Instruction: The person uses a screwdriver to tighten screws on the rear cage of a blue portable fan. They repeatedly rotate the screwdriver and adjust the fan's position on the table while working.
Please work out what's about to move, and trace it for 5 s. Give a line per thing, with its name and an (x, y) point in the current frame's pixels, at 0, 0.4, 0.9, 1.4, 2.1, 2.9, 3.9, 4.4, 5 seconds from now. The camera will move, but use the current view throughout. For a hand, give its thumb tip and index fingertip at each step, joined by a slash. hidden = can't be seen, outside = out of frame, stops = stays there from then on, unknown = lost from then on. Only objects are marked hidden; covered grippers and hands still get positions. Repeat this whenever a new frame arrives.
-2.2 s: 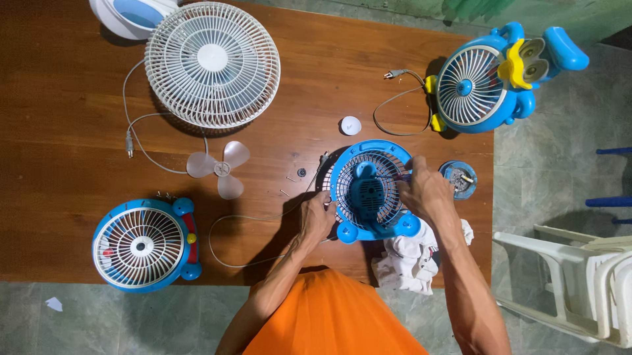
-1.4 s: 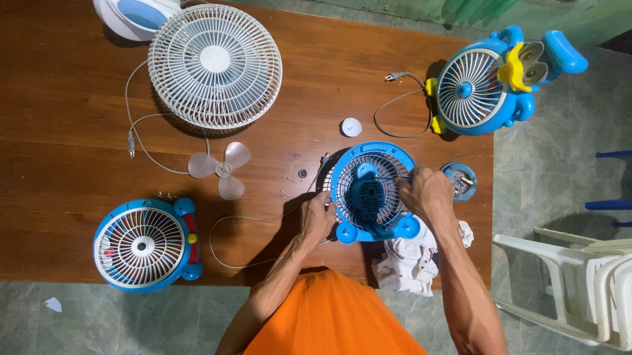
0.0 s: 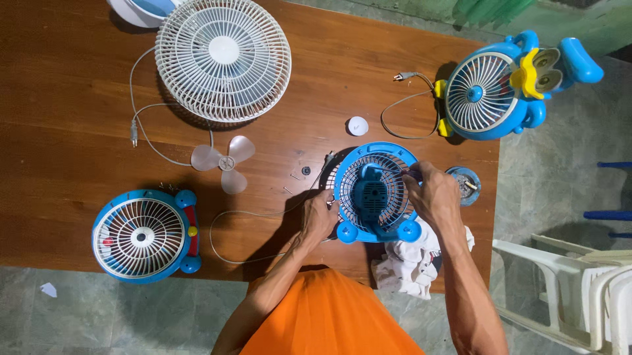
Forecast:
screwdriver with purple and red handle: (402, 174) (403, 175) (398, 170) (393, 185) (395, 193) (394, 170) (396, 188) (391, 168) (393, 167)
right hand: (406, 175)/(414, 170) (407, 178)/(413, 172) (407, 176)/(399, 167) (402, 196)/(392, 186) (397, 205)/(398, 194) (410, 184)/(393, 170) (407, 200)/(397, 190) (392, 166)/(410, 166) (396, 163)/(410, 164)

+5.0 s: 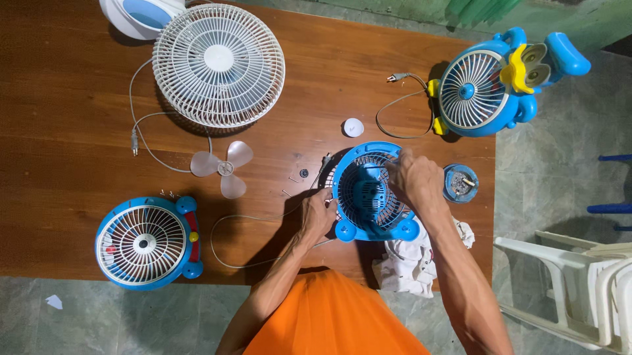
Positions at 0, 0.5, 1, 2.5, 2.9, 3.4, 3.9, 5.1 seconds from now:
blue fan rear cage housing: (374, 191) (375, 191) (375, 193) (371, 192) (371, 190) (371, 193) (376, 202) (388, 193)
screwdriver with purple and red handle: (387, 167) (387, 167) (387, 168) (382, 167) (382, 165) (380, 166) (384, 169) (396, 229)
left hand: (335, 199)/(334, 189) (335, 200)/(335, 190) (336, 201)/(333, 190) (333, 199)/(333, 189) (333, 198)/(333, 188) (331, 197)/(331, 188) (332, 200)/(331, 192) (276, 205)/(272, 195)
right hand: (389, 163)/(404, 163) (387, 162)/(404, 166) (394, 164)/(406, 169) (388, 166)/(399, 166) (388, 166)/(392, 160) (383, 165)/(389, 160) (387, 169)/(395, 163) (414, 240)/(407, 237)

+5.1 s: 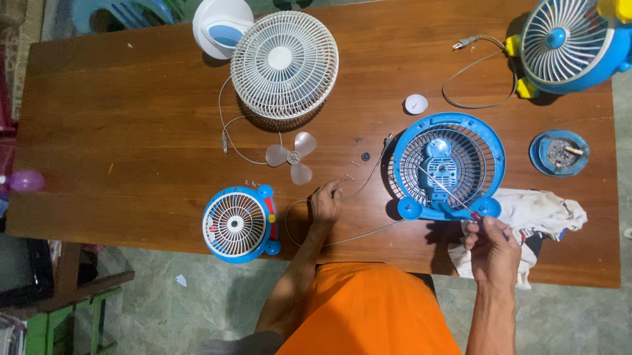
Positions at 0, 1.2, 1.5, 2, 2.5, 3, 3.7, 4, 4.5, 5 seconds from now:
screwdriver with purple and red handle: (466, 208) (461, 236) (469, 237) (494, 227) (503, 219) (492, 230) (480, 228) (481, 228) (491, 229) (511, 230)
small silver screw: (350, 177) hidden hidden hidden (393, 191) (406, 190) (406, 192) (411, 193) (421, 196) (441, 199)
left hand: (339, 189)/(336, 180) (355, 183)/(355, 179) (358, 186)/(356, 177) (377, 193)/(376, 191) (385, 188)/(388, 186) (395, 190)/(399, 190) (403, 189)/(409, 189) (403, 189)/(407, 189) (411, 194)/(416, 193) (434, 199)/(440, 201)
right hand: (489, 219)/(481, 217) (487, 260)/(482, 257) (495, 260)/(490, 257) (522, 245)/(517, 242) (531, 234)/(527, 232) (519, 239)/(515, 237) (511, 238)/(508, 235) (506, 241)/(510, 235) (513, 245)/(520, 237) (537, 247)/(547, 241)

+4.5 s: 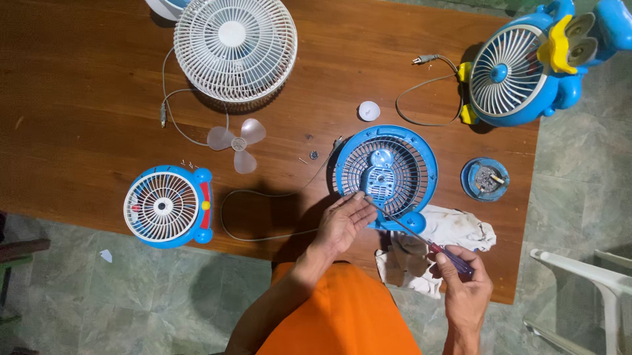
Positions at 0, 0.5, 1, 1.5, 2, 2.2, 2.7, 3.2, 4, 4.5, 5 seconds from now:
screwdriver with purple and red handle: (425, 241) (441, 245) (451, 221) (436, 205) (427, 196) (421, 190) (423, 191) (420, 190) (431, 201) (429, 199) (412, 192)
small silver screw: (367, 199) (386, 205) (387, 201) hidden hidden hidden hidden hidden hidden hidden hidden
left hand: (356, 197)/(362, 196) (378, 204)/(384, 206) (385, 215)/(383, 209) (379, 218)/(377, 203) (381, 223)/(380, 203) stops
right hand: (441, 259)/(449, 251) (460, 265)/(470, 259) (465, 233)/(478, 227) (447, 212)/(460, 208) (433, 203)/(447, 194) (426, 196)/(439, 188) (428, 198)/(440, 189) (428, 199)/(428, 189) (440, 214)/(444, 202) (436, 212)/(435, 199) (410, 194)/(425, 191)

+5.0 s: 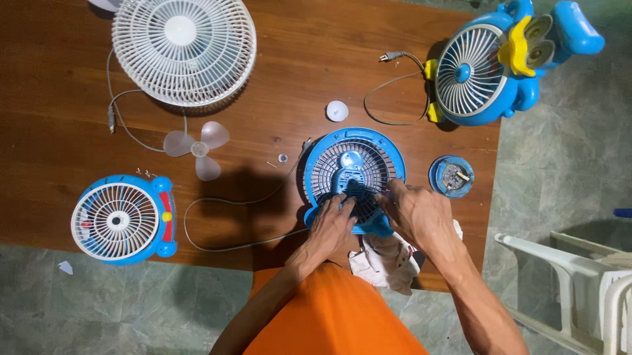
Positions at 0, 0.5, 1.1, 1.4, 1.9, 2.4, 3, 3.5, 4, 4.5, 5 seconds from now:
screwdriver with purple and red handle: (382, 195) (375, 195) (359, 198) (360, 199) (369, 205) (370, 198) (368, 194) (369, 193) (369, 193) (365, 191) (364, 188)
left hand: (354, 219)/(351, 198) (312, 220)/(310, 205) (311, 235)/(311, 205) (311, 231)/(311, 208) (311, 228)/(310, 207) (310, 227)/(311, 208) (310, 229)/(310, 207) stops
right hand: (380, 197)/(395, 193) (371, 195)/(394, 197) (362, 194)/(372, 189) (363, 198)/(374, 195) (376, 200)/(392, 216) (372, 194)/(392, 206) (370, 192)/(391, 201) (370, 191)/(392, 203) (368, 195)/(388, 195) (364, 187)/(388, 194) (361, 189)/(378, 189)

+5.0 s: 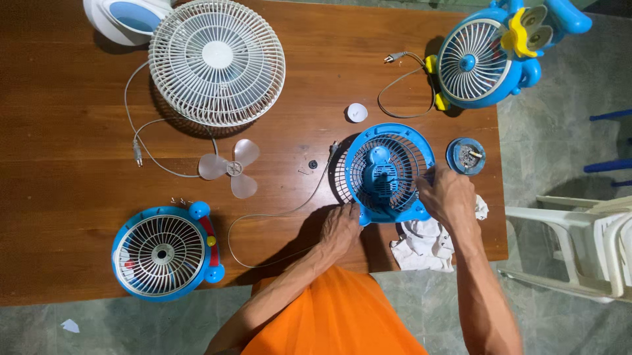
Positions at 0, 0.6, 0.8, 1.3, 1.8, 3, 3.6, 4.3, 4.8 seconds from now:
screwdriver with purple and red handle: (418, 177) (440, 205) (431, 212) (432, 223) (415, 224) (395, 227) (400, 230) (408, 230) (435, 218)
small silver screw: (302, 172) hidden hidden hidden hidden (332, 187) (340, 187) (352, 189) hidden
left hand: (360, 227)/(356, 206) (308, 181)/(308, 177) (303, 177)/(303, 174) (304, 177)/(304, 173) (323, 190)/(329, 188) (324, 185)/(331, 186) (333, 185)/(339, 185) (343, 187)/(351, 188) (360, 198)/(368, 200)
right hand: (417, 177)/(429, 176) (456, 212)/(456, 211) (450, 219)/(446, 218) (450, 232)/(444, 229) (435, 234)/(429, 229) (414, 238)/(413, 232) (421, 240)/(418, 236) (427, 245)/(429, 238) (452, 232)/(459, 224)

